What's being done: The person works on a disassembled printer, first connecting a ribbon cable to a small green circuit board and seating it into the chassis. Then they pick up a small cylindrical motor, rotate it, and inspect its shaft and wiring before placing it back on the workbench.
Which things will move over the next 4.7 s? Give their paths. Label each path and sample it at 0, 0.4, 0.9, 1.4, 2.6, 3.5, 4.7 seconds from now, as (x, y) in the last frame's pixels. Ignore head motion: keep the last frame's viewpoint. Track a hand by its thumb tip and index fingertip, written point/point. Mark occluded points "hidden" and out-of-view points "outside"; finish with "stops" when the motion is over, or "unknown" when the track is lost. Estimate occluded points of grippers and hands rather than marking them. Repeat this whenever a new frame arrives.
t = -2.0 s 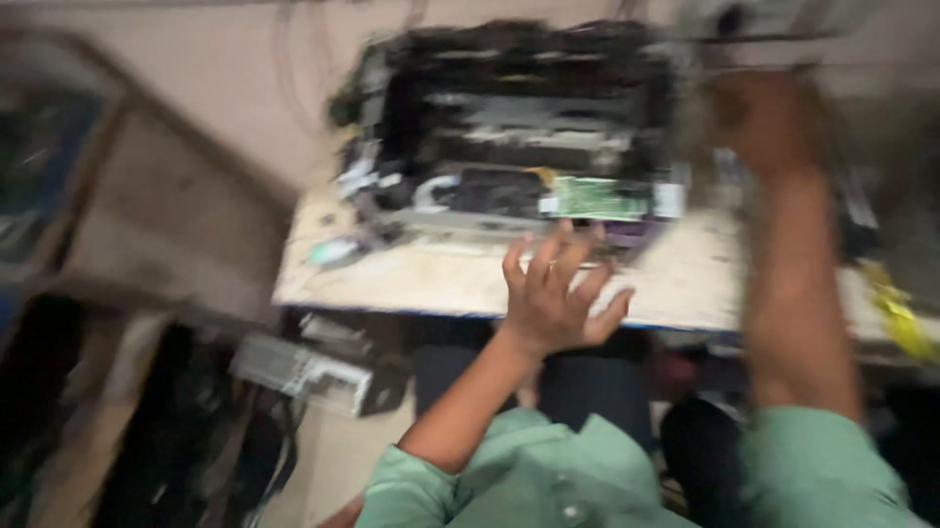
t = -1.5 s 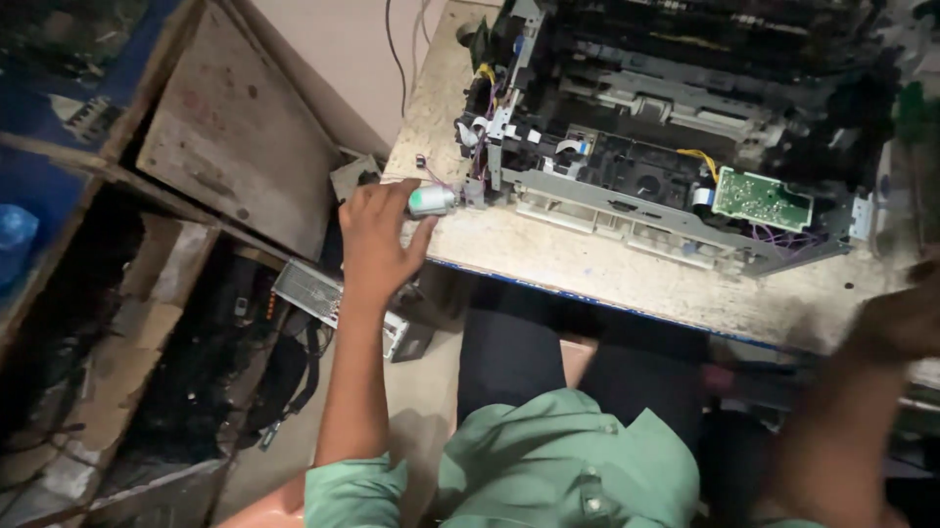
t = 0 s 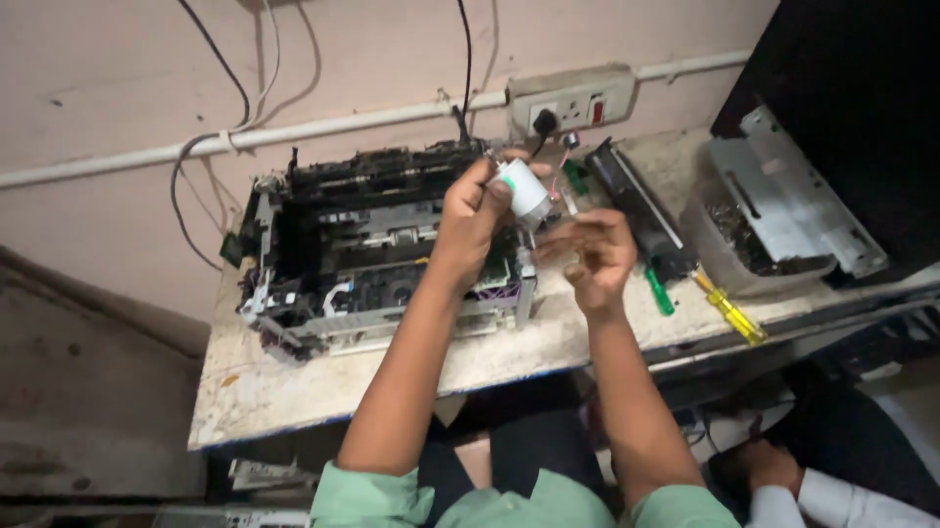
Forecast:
small silver cylindrical motor: (521, 188) (540, 196) (549, 218) (547, 217) (631, 262) (583, 273) (597, 284)
left hand: (501, 184)/(522, 157) (528, 188)/(534, 170) (544, 218)/(539, 181) (543, 221)/(539, 183) (628, 252)/(634, 227) (566, 258)/(596, 267) (573, 274)/(604, 290)
right hand: (573, 267)/(580, 215) (557, 250)/(589, 218) (557, 249)/(586, 229) (559, 265)/(588, 229) (622, 298)/(650, 292) (590, 298)/(594, 286) (596, 293)/(610, 272)

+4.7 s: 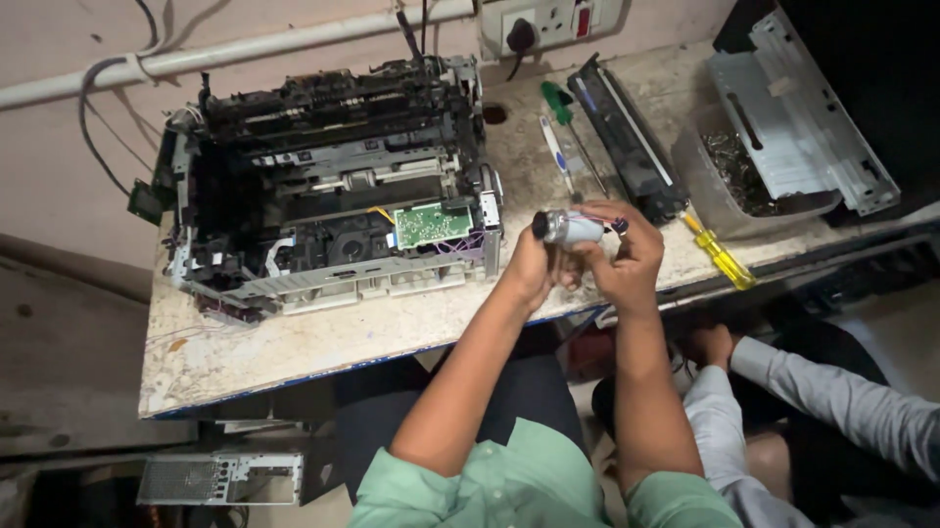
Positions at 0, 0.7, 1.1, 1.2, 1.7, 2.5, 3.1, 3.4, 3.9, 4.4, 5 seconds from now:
small silver cylindrical motor: (573, 227) (576, 213) (587, 208) (588, 207) (578, 221) (588, 224) (598, 221) (601, 222) (598, 234) (614, 219) (554, 76)
left hand: (550, 215)/(583, 231) (560, 231)/(546, 198) (560, 231)/(549, 204) (561, 232)/(550, 202) (547, 227)/(552, 199) (547, 224)/(555, 239) (563, 245)/(564, 207) (566, 253)/(567, 212) (569, 215)/(581, 214) (577, 204)/(593, 188) (520, 189)/(529, 181)
right hand: (570, 238)/(587, 214) (570, 230)/(590, 206) (577, 223)/(598, 200) (577, 222)/(598, 198) (585, 233)/(592, 202) (585, 235)/(636, 204) (608, 222)/(650, 195) (611, 218)/(652, 198) (609, 224)/(641, 196) (644, 208)/(641, 189) (567, 21)/(562, 22)

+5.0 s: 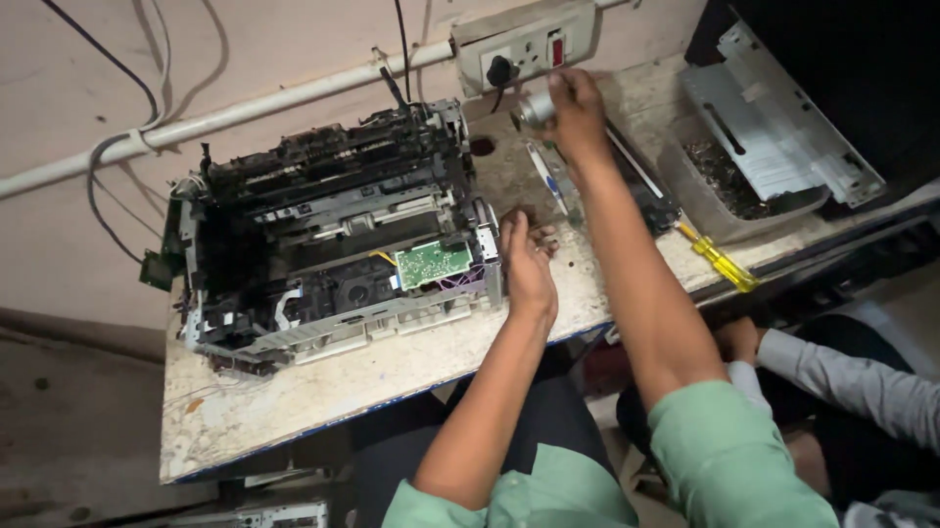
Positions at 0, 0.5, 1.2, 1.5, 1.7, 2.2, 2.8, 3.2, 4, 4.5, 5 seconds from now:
small silver cylindrical motor: (539, 107) (562, 164) (553, 184) (556, 187) (553, 187) (573, 190) (586, 193) (598, 197) (582, 189) (587, 178) (581, 185)
left hand: (518, 215)/(527, 206) (546, 211)/(531, 185) (553, 216)/(555, 201) (558, 220)/(544, 200) (557, 219)/(541, 198) (552, 223)/(554, 212) (576, 229)/(565, 215) (598, 236)/(572, 206) (585, 233)/(562, 212) (581, 232)/(554, 209) (557, 224)/(571, 225)
right hand: (546, 56)/(541, 57) (575, 127)/(570, 107) (631, 174)/(657, 71) (567, 151)/(562, 166) (558, 168)/(557, 160) (573, 160)/(577, 158) (606, 168)/(586, 171) (632, 181)/(605, 175) (603, 158)/(584, 165) (617, 146)/(594, 157) (601, 153)/(583, 161)

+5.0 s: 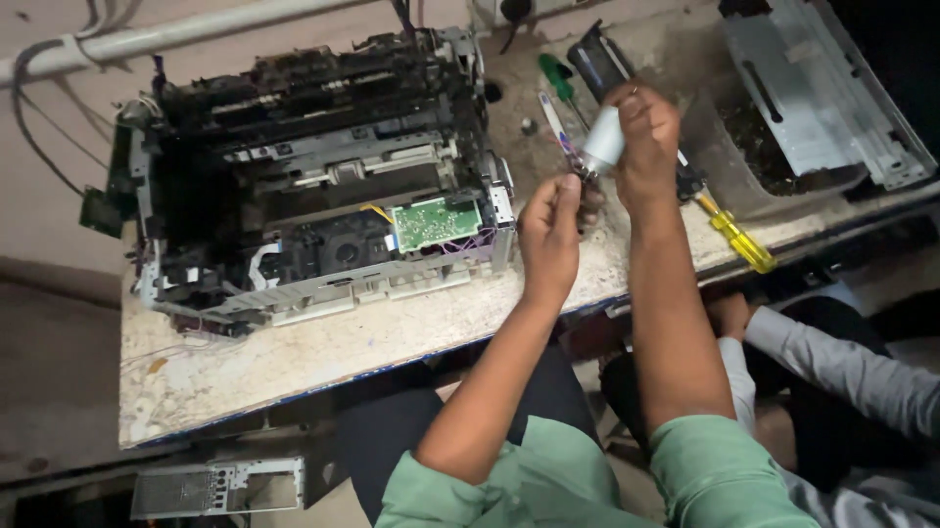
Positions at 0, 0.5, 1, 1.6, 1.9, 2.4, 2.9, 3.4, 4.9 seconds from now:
small silver cylindrical motor: (604, 139) (607, 139) (600, 144) (603, 145) (636, 168) (320, 267) (290, 215) (308, 237) (327, 218)
left hand: (573, 182)/(587, 184) (594, 187)/(597, 184) (580, 186)/(594, 192) (607, 196)/(580, 183) (626, 249)/(583, 209) (277, 300)/(231, 259) (283, 259)/(222, 198) (327, 267)/(269, 214) (367, 251)/(293, 239)
right hand: (633, 102)/(607, 112) (633, 100)/(609, 113) (627, 106)/(605, 118) (632, 95)/(606, 110) (664, 128)/(628, 141) (334, 301)/(339, 220) (313, 240)/(309, 170) (308, 253)/(290, 196) (289, 192)/(298, 166)

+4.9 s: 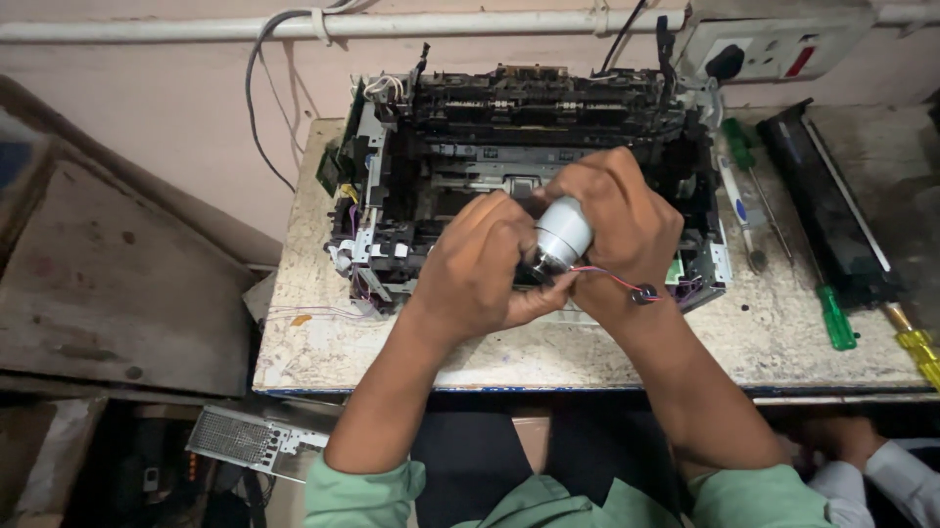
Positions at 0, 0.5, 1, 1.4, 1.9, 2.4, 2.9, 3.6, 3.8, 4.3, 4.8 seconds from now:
small silver cylindrical motor: (561, 235) (591, 214) (589, 204) (559, 227) (564, 227) (568, 230) (567, 237) (551, 239) (550, 225) (518, 201) (532, 207)
left hand: (579, 277)/(523, 247) (572, 261)/(530, 226) (532, 254)/(516, 187) (527, 232)/(532, 211) (528, 234)/(525, 214) (537, 237)/(519, 215) (531, 241)/(512, 219) (503, 240)/(502, 200) (512, 270)/(525, 179) (517, 242)/(498, 167) (537, 254)/(513, 174)
right hand: (529, 199)/(558, 178) (588, 248)/(578, 174) (579, 248)/(573, 184) (507, 276)/(534, 206) (501, 271)/(539, 198) (498, 259)/(542, 197) (498, 263)/(550, 206) (507, 273)/(573, 197) (523, 257)/(595, 192) (562, 232)/(583, 173) (600, 193)/(587, 179)

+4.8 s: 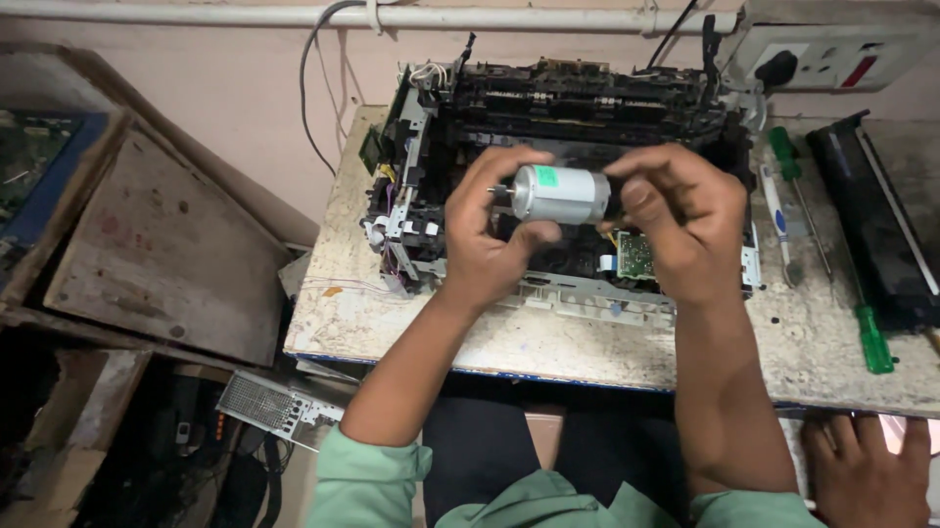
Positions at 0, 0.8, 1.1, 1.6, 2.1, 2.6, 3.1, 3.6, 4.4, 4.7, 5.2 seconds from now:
small silver cylindrical motor: (560, 195) (556, 196) (556, 197) (557, 201) (558, 204) (554, 199) (549, 199) (522, 183) (529, 174) (530, 176) (537, 179)
left hand: (559, 239)/(544, 162) (550, 235)/(540, 161) (550, 238)/(540, 162) (554, 244)/(545, 164) (550, 248)/(542, 170) (547, 243)/(538, 167) (531, 240)/(530, 166) (507, 220)/(506, 149) (517, 209)/(508, 139) (518, 212)/(514, 144) (522, 209)/(515, 144)
right hand: (629, 186)/(618, 173) (618, 220)/(624, 170) (598, 233)/(618, 186) (608, 226)/(608, 186) (612, 239)/(654, 176) (591, 238)/(634, 198) (588, 250)/(621, 167) (553, 261)/(555, 230) (586, 227)/(576, 220) (567, 251)/(578, 225) (560, 264)/(551, 230)

